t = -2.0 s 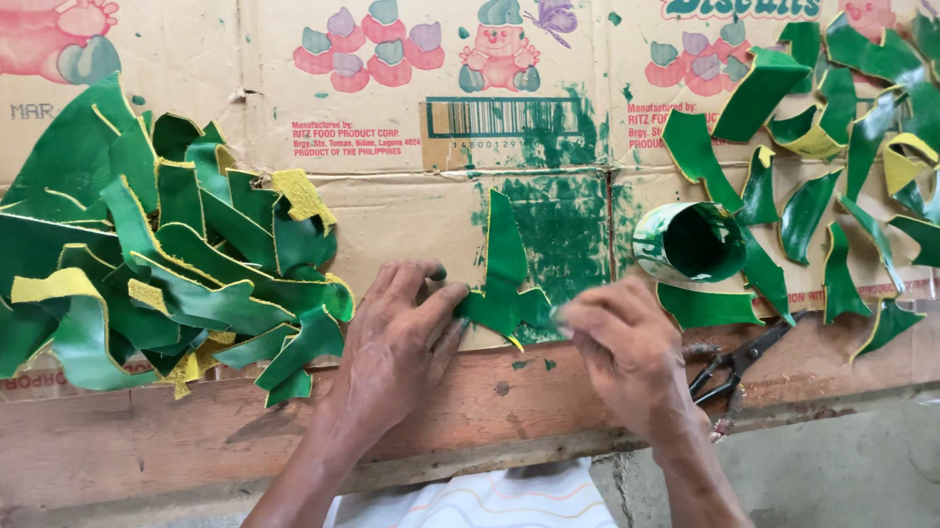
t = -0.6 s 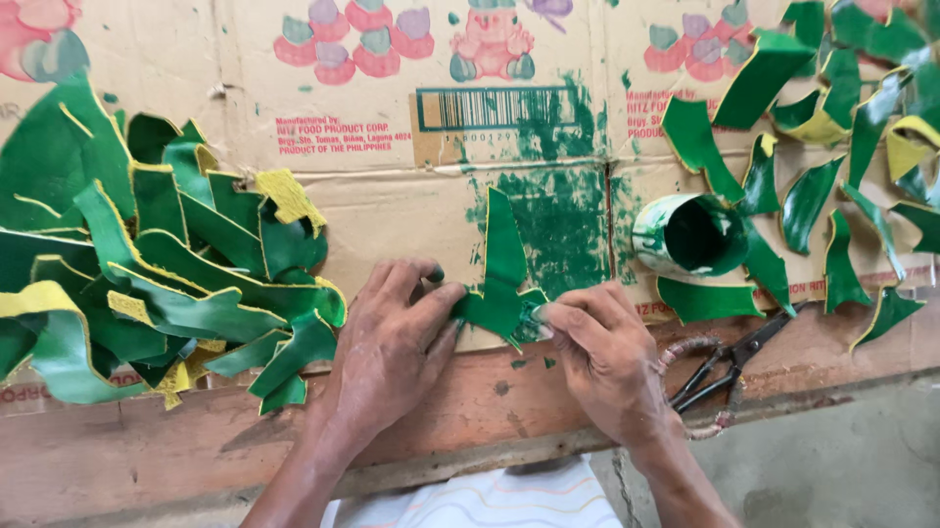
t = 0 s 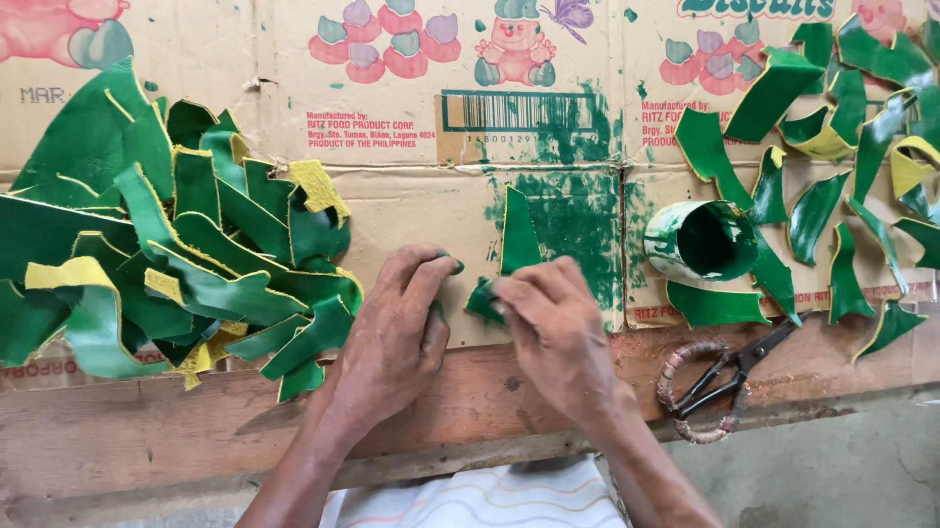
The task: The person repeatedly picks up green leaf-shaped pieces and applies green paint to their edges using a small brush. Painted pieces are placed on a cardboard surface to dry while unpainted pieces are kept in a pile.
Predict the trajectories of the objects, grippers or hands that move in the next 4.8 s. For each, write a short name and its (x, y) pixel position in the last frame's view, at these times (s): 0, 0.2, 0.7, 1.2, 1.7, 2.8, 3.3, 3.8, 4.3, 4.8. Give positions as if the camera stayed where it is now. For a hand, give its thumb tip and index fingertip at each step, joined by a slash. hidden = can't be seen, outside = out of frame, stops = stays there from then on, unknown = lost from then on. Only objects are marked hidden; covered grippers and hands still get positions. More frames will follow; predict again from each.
small paint-soaked green sponge: (492, 301) (515, 339) (554, 334) (569, 316) (572, 213) outside outside (468, 87) (498, 230) (539, 305)
three-lobed green leather piece: (515, 257) (504, 278) (511, 281) (524, 278) (506, 191) outside outside outside hidden hidden
left hand: (434, 317)/(450, 262) (451, 329)/(454, 275) (459, 323)/(472, 285) (458, 321)/(486, 279) (455, 277)/(465, 228) outside outside (355, 10)/outside (393, 136)/(405, 137) (323, 324)/(336, 304)
right hand: (502, 312)/(493, 297) (526, 343)/(515, 329) (573, 346)/(564, 329) (575, 327)/(579, 307) (573, 231)/(594, 202) outside outside (467, 103)/(475, 80) (498, 246)/(510, 222) (541, 309)/(554, 294)

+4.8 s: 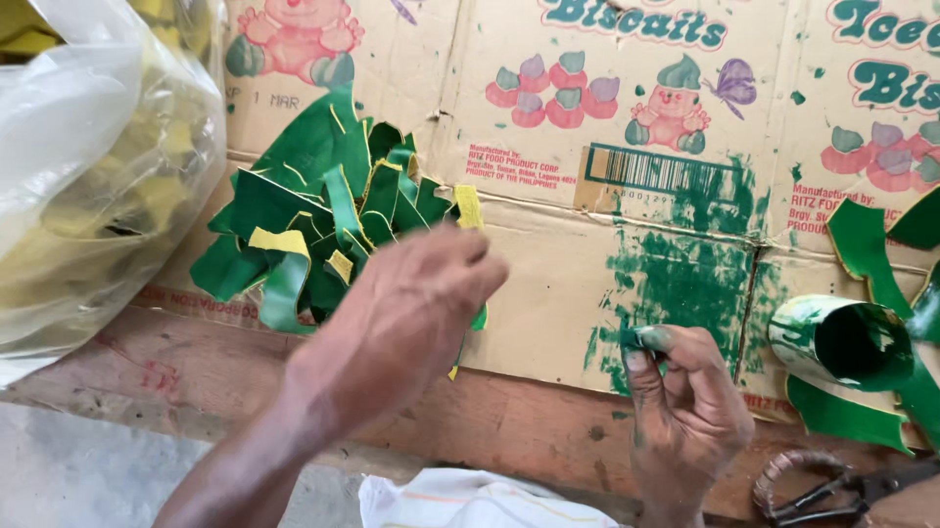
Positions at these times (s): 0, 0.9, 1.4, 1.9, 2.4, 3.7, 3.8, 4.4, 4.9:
small paint-soaked green sponge: (634, 339) (680, 349) (702, 362) (883, 387) hidden (607, 246) (604, 248) (587, 313) (614, 336)
small curved green leather piece: hidden (587, 332) (603, 322) (547, 285) (590, 290) (597, 297) (594, 296) (593, 288) (597, 297)
left hand: (444, 302)/(458, 290) (570, 323)/(598, 296) (607, 309)/(625, 311) (599, 331)/(622, 305) (597, 385)/(638, 343) (597, 413)/(621, 335) (595, 410)/(616, 338) (542, 302)/(569, 271) (541, 293)/(547, 253)
right hand: (635, 344)/(652, 332) (680, 362)/(702, 344) (700, 379)/(724, 360) (870, 393)/(901, 395) (854, 337)/(846, 321) (622, 254)/(618, 236) (619, 260)/(612, 242) (614, 333)/(593, 307) (637, 353)/(623, 338)

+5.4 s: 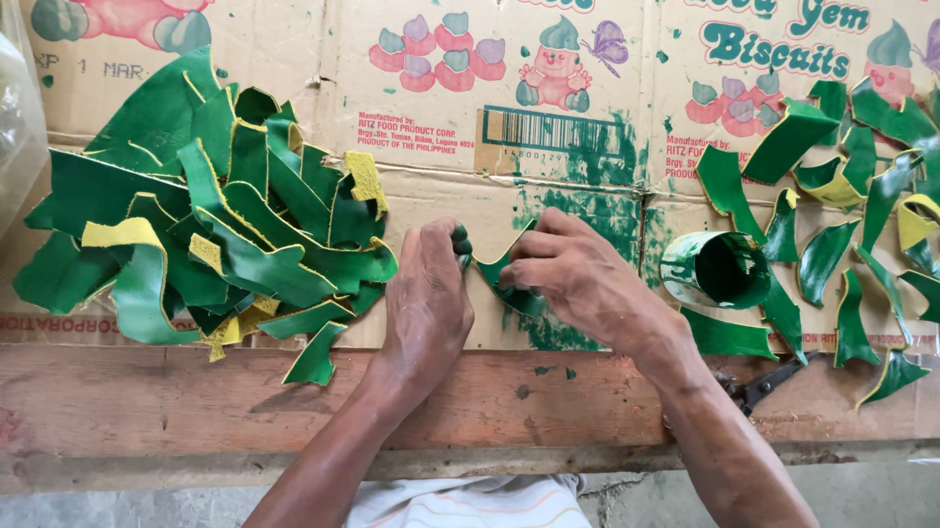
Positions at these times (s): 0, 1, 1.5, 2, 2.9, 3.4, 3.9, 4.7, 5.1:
small paint-soaked green sponge: (504, 279) (569, 258) (597, 283) (585, 291) (585, 179) (527, 64) outside outside outside
small curved green leather piece: (505, 273) (521, 264) (524, 259) (521, 255) (531, 149) (460, 21) outside outside outside
left hand: (452, 267)/(455, 227) (464, 255)/(464, 230) (466, 252)/(457, 218) (474, 238)/(477, 206) (486, 122)/(494, 65) outside outside outside outside
right hand: (543, 295)/(507, 282) (583, 263)/(582, 249) (602, 296)/(604, 278) (592, 307)/(596, 290) (591, 196)/(602, 176) (532, 81)/(536, 62) outside outside outside

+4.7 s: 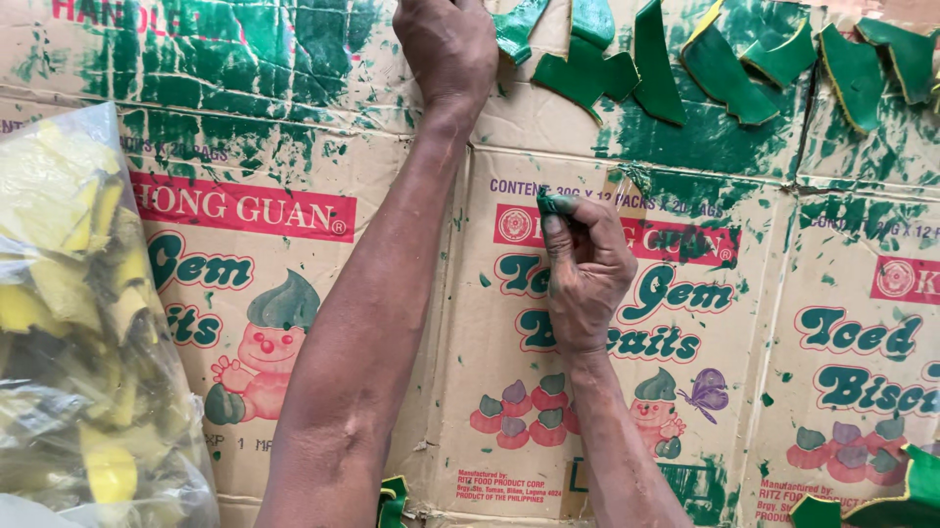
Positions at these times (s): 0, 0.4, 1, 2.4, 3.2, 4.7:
small paint-soaked green sponge: (551, 202) (553, 200) outside outside outside outside
left hand: outside (477, 48)/(452, 1) outside outside outside outside
right hand: (547, 217)/(554, 203) (553, 209)/(559, 198) outside outside outside outside

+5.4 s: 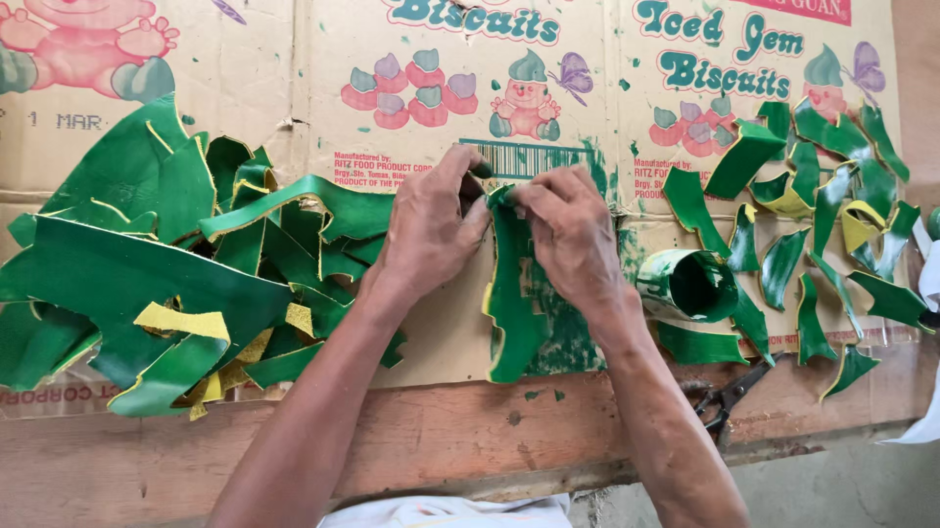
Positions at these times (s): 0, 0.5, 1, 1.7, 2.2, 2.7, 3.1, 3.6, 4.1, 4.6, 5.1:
small paint-soaked green sponge: (508, 198) (536, 222) (484, 321) (514, 328) (527, 324) (524, 219) (497, 315) (487, 255) (476, 251) (462, 282) (484, 278)
long notched green leather piece: (510, 286) (501, 284) (497, 275) (496, 281) (493, 271) (490, 274) (486, 266) (483, 278) (478, 279) (485, 252) (483, 265)
left hand: (486, 202)/(479, 174) (479, 204)/(474, 170) (474, 202)/(480, 175) (473, 203)/(484, 178) (468, 194)/(481, 169) stops
right hand: (531, 203)/(512, 189) (556, 242)/(551, 224) (499, 328)/(485, 318) (534, 337)/(519, 323) (542, 331)/(534, 319) (536, 233)/(535, 219) (516, 305)/(498, 293) (500, 268)/(490, 254) (487, 257)/(477, 241) (479, 301)/(465, 289) (491, 293)/(480, 280)

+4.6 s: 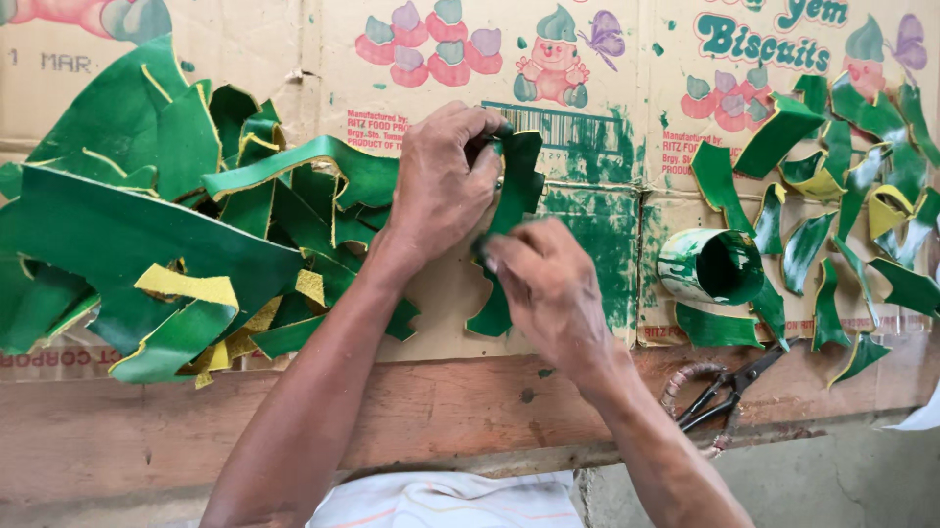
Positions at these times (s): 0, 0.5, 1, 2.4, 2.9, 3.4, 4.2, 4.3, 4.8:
small paint-soaked green sponge: (483, 249) (508, 246) (480, 351) (536, 280) (554, 398) (605, 316) (536, 199) (534, 215) (581, 208)
long notched green leather piece: (508, 220) (505, 234) (507, 233) (506, 235) (547, 260) (541, 249) (526, 252) stops
left hand: (490, 151)/(501, 126) (489, 152)/(497, 125) (491, 148)/(499, 120) (493, 143)/(504, 124) (528, 160)/(537, 82) (535, 324)/(519, 214) (548, 333)/(491, 214) (549, 330)/(491, 215) (539, 331)/(487, 214)
right hand: (499, 270)/(487, 256) (514, 262)/(504, 247) (513, 365)/(485, 347) (546, 287)/(543, 270) (570, 415)/(566, 395) (604, 324)/(607, 307) (550, 205)/(542, 192) (553, 224)/(537, 211) (583, 215)/(588, 196)

